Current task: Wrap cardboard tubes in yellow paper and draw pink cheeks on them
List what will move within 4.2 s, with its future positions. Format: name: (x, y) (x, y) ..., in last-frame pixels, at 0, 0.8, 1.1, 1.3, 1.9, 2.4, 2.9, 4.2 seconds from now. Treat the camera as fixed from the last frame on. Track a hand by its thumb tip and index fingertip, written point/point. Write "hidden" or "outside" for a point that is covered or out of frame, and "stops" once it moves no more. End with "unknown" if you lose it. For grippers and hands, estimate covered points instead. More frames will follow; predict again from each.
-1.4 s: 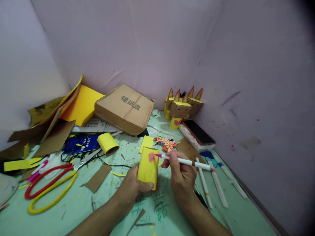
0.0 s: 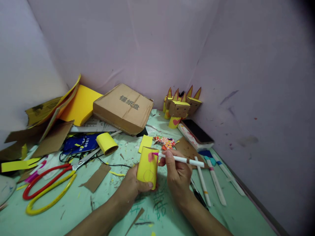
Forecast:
right hand: (168, 153)/(161, 158) (165, 155)/(160, 158) (164, 154)/(159, 157) (164, 155)/(158, 158) (163, 156)/(158, 159) (163, 157)/(158, 161) (164, 155)/(160, 161) (165, 155)/(161, 160)

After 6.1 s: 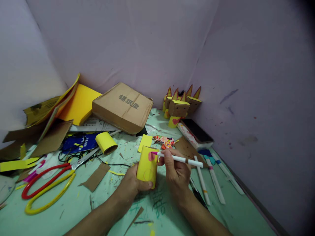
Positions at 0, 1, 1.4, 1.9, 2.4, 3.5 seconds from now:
white marker with pink tip: (177, 159) (174, 161) (176, 159) (177, 158) (176, 159) (168, 160)
right hand: (166, 152)/(160, 155) (164, 156)/(159, 161) (166, 154)/(160, 159) (166, 153)/(161, 156) (165, 154)/(160, 159) (156, 153)/(158, 145)

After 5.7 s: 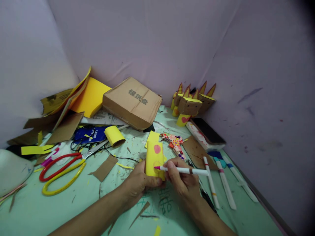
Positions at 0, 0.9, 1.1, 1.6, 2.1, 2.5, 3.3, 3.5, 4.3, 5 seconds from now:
white marker with pink tip: (181, 170) (184, 169) (185, 170) (191, 170) (183, 171) (189, 169) (190, 168) (184, 169) (186, 169) (187, 169)
right hand: (168, 164)/(164, 172) (171, 162)/(167, 169) (171, 162)/(168, 170) (175, 160)/(170, 170) (169, 164)/(165, 171) (174, 160)/(170, 171) (175, 160)/(170, 171) (171, 162)/(166, 170) (172, 162)/(168, 171) (173, 160)/(169, 169)

